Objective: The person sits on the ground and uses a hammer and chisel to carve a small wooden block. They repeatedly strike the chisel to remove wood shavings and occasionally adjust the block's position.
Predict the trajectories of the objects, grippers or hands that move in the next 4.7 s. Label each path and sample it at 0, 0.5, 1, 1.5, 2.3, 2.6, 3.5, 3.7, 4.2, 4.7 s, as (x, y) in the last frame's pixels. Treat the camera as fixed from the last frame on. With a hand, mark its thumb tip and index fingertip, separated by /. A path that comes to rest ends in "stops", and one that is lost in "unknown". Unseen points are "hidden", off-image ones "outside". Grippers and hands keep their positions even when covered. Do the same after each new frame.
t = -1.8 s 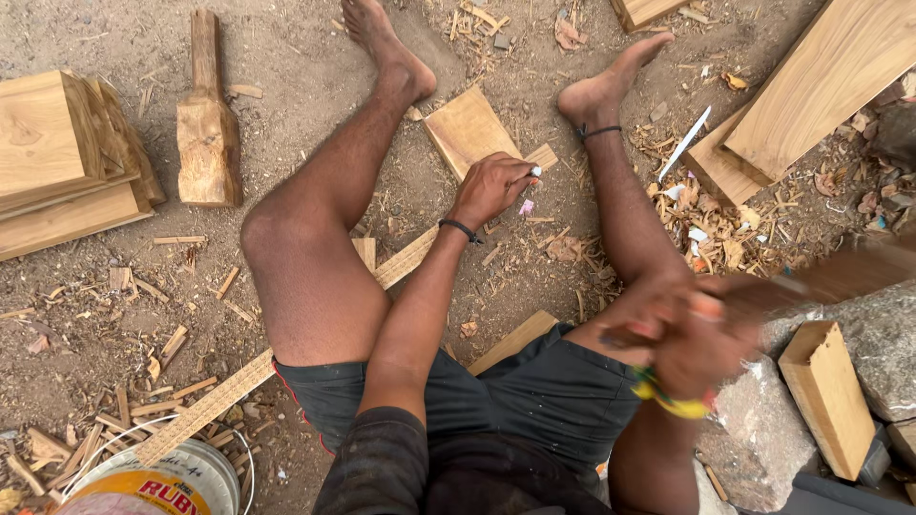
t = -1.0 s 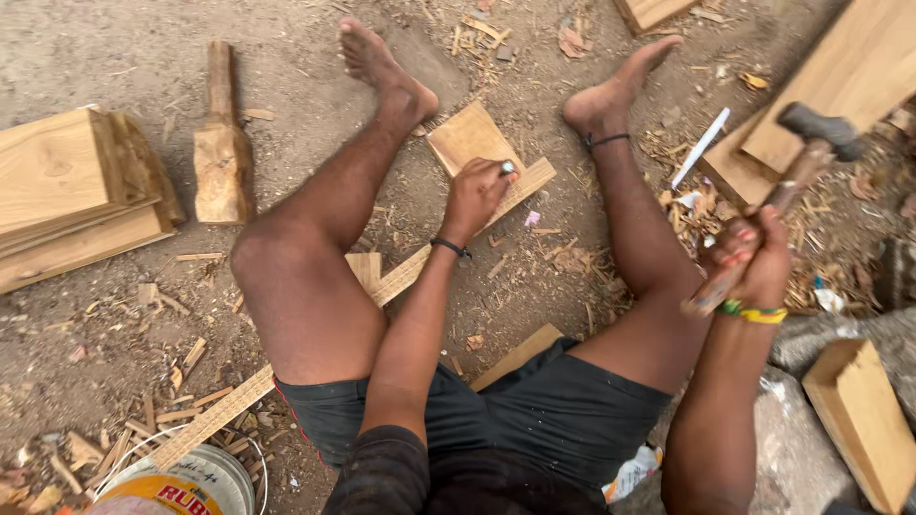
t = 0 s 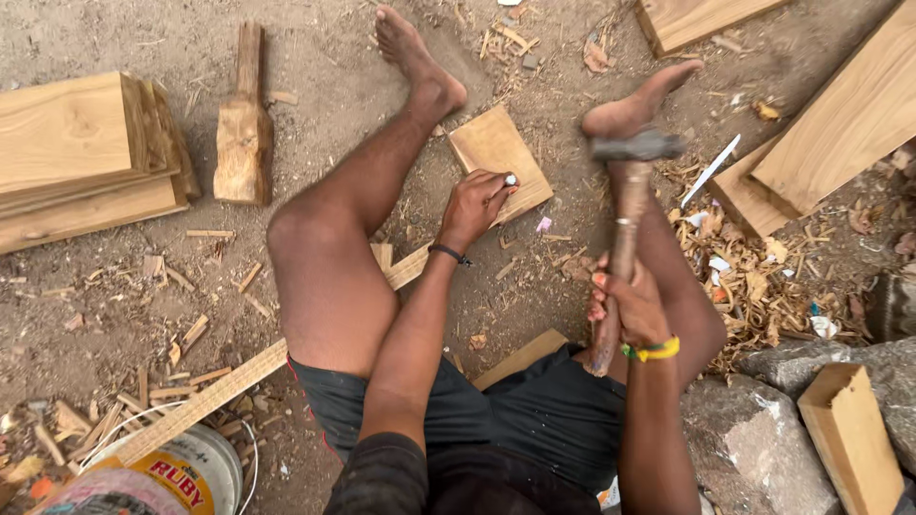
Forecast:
ball-peen hammer with wooden handle: (625, 229) (618, 234) (737, 222) (750, 253) (649, 236) (781, 327) (647, 258) (722, 264) (772, 315) (767, 306)
small metal chisel: (507, 183) (510, 197) (519, 189) (516, 188) (520, 196) (518, 193) (519, 176) (518, 181) (525, 182) (526, 184)
left hand: (511, 190)/(509, 183) (512, 200)/(513, 188) (519, 196)/(521, 186) (519, 197)/(519, 188) (524, 200)/(526, 192) (519, 200)/(521, 191) (521, 186)/(521, 180) (519, 186)/(518, 181) (527, 190)/(528, 181) (526, 192)/(528, 183)
right hand: (597, 280)/(601, 265) (580, 258)/(590, 252) (631, 243)/(642, 237) (664, 274)/(669, 260) (618, 275)/(633, 261) (707, 312)/(717, 299) (609, 299)/(616, 296) (647, 303)/(649, 295) (787, 297)/(778, 288) (844, 291)/(806, 279)

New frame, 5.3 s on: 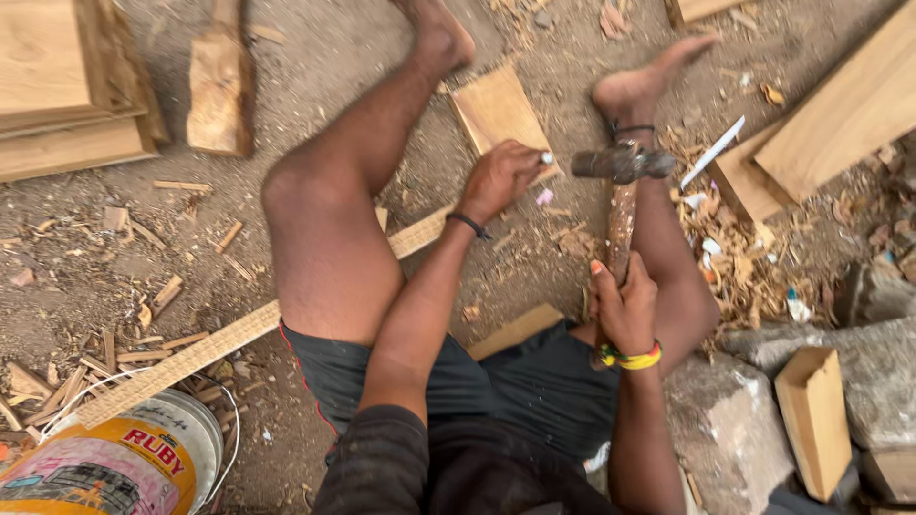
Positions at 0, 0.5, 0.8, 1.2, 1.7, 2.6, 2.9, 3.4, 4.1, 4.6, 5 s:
ball-peen hammer with wooden handle: (620, 229) (815, 327) (612, 214) (806, 273) (735, 244) (661, 259) (824, 274) (584, 214) (822, 340) (602, 243) (764, 267)
small metal chisel: (544, 160) (548, 171) (550, 179) (545, 163) (554, 168) (546, 156) (544, 156) (548, 158) (545, 166) (543, 164) (543, 176)
left hand: (541, 170)/(545, 160) (543, 181)/(547, 170) (547, 187)/(552, 176) (544, 172)/(546, 164) (551, 175)/(553, 167) (547, 161)/(547, 156) (545, 165)/(544, 159) (543, 167)/(548, 158) (545, 174)/(542, 172) (540, 177)/(538, 171) (544, 182)/(542, 180)
right hand: (599, 265)/(607, 273) (808, 346)/(780, 301) (604, 256)/(620, 258) (706, 294)/(704, 286) (658, 263)/(654, 268) (618, 278)/(628, 281) (729, 286)/(739, 284) (590, 241)/(610, 244) (786, 311)/(784, 314) (577, 279)/(587, 285) (676, 286)/(676, 290)

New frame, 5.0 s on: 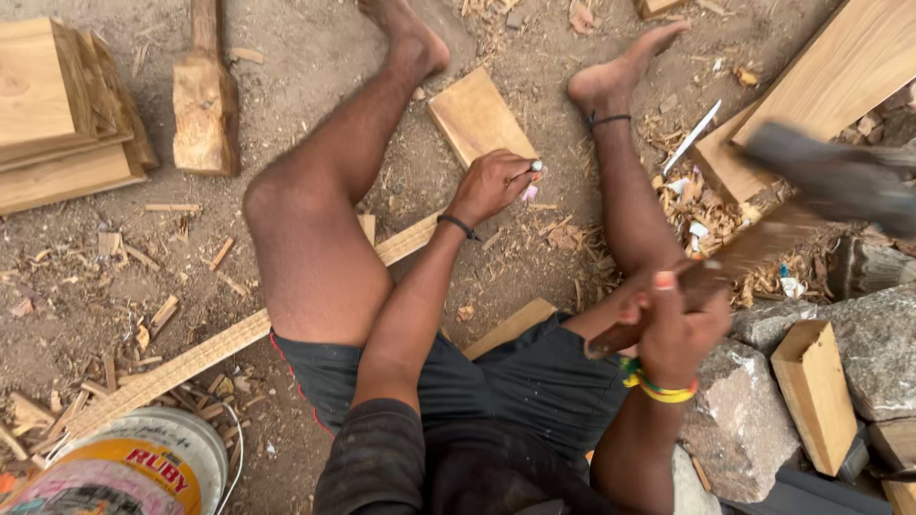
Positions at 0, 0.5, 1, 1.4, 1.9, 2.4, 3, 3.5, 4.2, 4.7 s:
ball-peen hammer with wooden handle: (751, 246) (587, 227) (572, 266) (512, 280) (544, 246) (534, 242) (529, 239) (525, 228) (530, 245) (524, 247)
small metal chisel: (534, 169) (541, 175) (471, 94) (453, 78) (446, 94) (443, 101) (446, 112) (453, 108) (505, 63) (536, 117)
long wooden plank with carved edge: (263, 323) (263, 323) (263, 323) (263, 323) (429, 217) (441, 208) (440, 208) (444, 198) (302, 310) (302, 310)
small flat wooden block: (481, 123) (481, 123) (481, 123) (489, 119) (484, 127) (480, 137) (478, 147) (482, 142) (483, 132) (483, 132)
left hand: (536, 174)/(533, 172) (541, 183)/(540, 180) (478, 100)/(483, 102) (457, 84)/(456, 79) (450, 95)/(443, 98) (444, 104)/(437, 107) (451, 114)/(442, 116) (456, 108)/(448, 110) (503, 71)/(497, 75) (538, 129)/(538, 116)
right hand: (666, 271)/(668, 275) (579, 260)/(594, 259) (559, 272)/(556, 273) (512, 297)/(512, 297) (534, 266)/(532, 263) (523, 262)/(524, 258) (519, 253)/(519, 249) (515, 245)/(515, 242) (521, 246)/(521, 251) (516, 258)/(515, 259)

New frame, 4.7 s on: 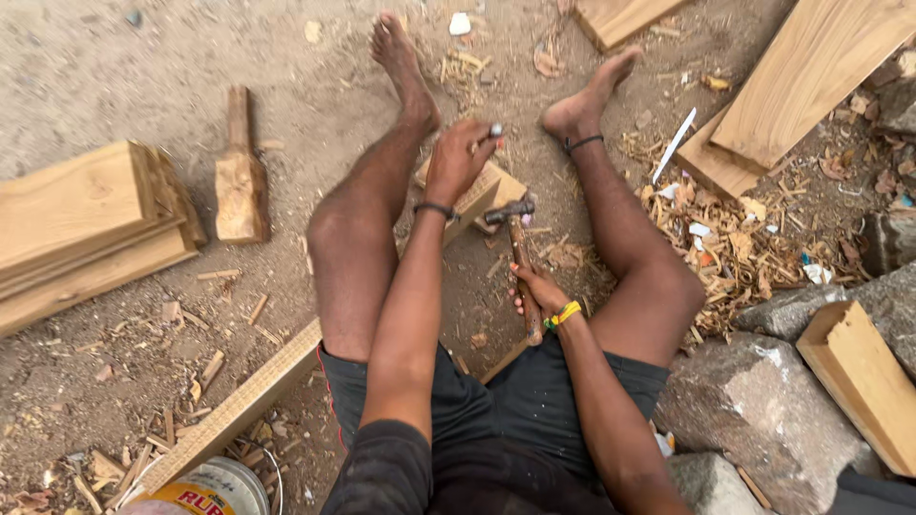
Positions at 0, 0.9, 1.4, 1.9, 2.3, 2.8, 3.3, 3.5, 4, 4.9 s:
ball-peen hammer with wooden handle: (521, 257) (530, 249) (617, 195) (625, 191) (716, 139) (605, 192) (718, 185) (545, 194) (700, 171) (600, 187)
small metal chisel: (492, 133) (483, 152) (485, 150) (490, 149) stops
left hand: (495, 142)/(495, 132) (491, 158)/(491, 153) (492, 157)/(491, 149) (495, 157)/(493, 150) (496, 157)/(495, 146) (494, 158)/(494, 147) (499, 159)/(497, 154) (496, 159)/(498, 151) (499, 160)/(496, 158) (497, 156)/(496, 150)
right hand: (514, 267)/(516, 271) (519, 281)/(523, 279) (576, 252)/(589, 245) (576, 249)/(594, 239) (605, 217)/(632, 201) (566, 244)/(583, 237) (618, 218)/(628, 217) (547, 245)/(565, 238) (603, 231)/(617, 220) (563, 251)/(575, 250)

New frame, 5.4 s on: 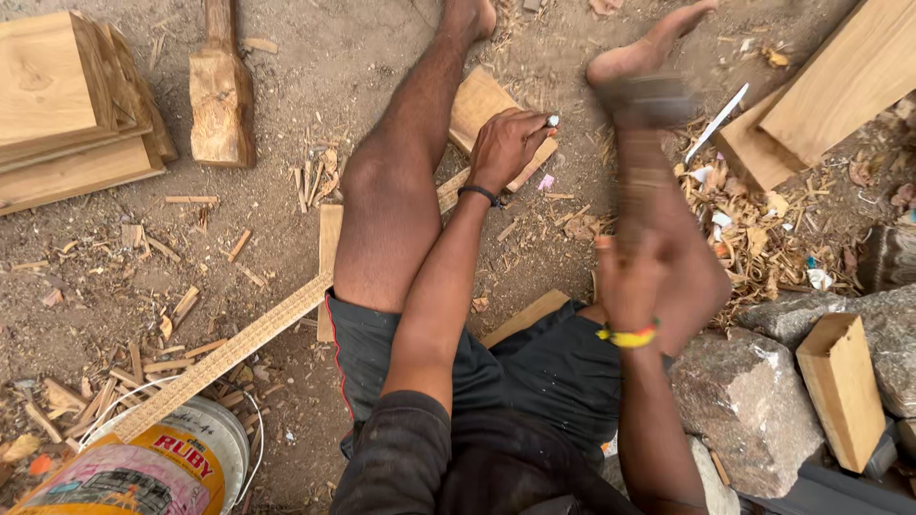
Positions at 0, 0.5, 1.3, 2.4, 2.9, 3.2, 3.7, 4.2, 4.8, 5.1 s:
ball-peen hammer with wooden handle: (637, 193) (620, 215) (611, 188) (602, 189) (555, 263) (533, 249) stops
small metal chisel: (550, 124) (537, 128) (551, 129) (541, 101) (562, 200) (535, 227) (496, 265) stops
long wooden plank with carved edge: (319, 289) (319, 289) (319, 289) (319, 289) (319, 289) (319, 289) (319, 289) (302, 281) (296, 215) (325, 170)
left hand: (547, 132)/(550, 124) (543, 134)/(541, 127) (545, 133)/(547, 123) (540, 110)/(534, 103) (566, 208)/(552, 200) (518, 230)/(516, 234) (483, 229)/(476, 215) (299, 308)/(255, 283) (293, 237)/(253, 212) (321, 224)/(306, 213)
right hand: (609, 242)/(633, 239) (588, 269)/(598, 276) (593, 247)/(608, 247) (585, 239)/(592, 243) (554, 272)/(561, 278) (569, 258)/(572, 267) (575, 255)/(573, 252) (559, 279)/(561, 278) (593, 261)/(588, 257) (557, 269)/(561, 273)

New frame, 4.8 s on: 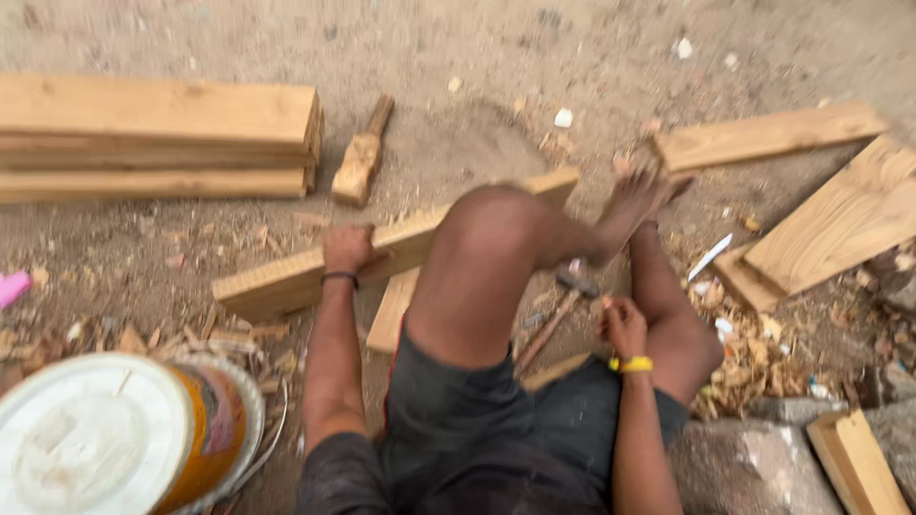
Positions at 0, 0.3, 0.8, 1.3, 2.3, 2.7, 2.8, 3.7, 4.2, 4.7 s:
long wooden plank with carved edge: (396, 246) (418, 232) (437, 255) (443, 233) (456, 260) (471, 253) (477, 240) (660, 136) (694, 127) (745, 109)
left hand: (390, 259)/(369, 240) (404, 266)/(397, 257) (424, 304)/(418, 291) (351, 270)/(346, 271) (347, 265)/(339, 286) (365, 224)/(362, 243) (377, 214)/(373, 233) (557, 173)/(553, 181) (605, 154)/(597, 177) (673, 160)/(667, 146)
right hand: (605, 303)/(601, 305) (577, 315)/(580, 324) (575, 326)/(577, 334) (561, 295)/(562, 300) (540, 262)/(533, 268) (528, 249)/(525, 259) (538, 240)/(534, 254) (575, 169)/(599, 145) (597, 181)/(616, 152) (689, 172)/(723, 153)

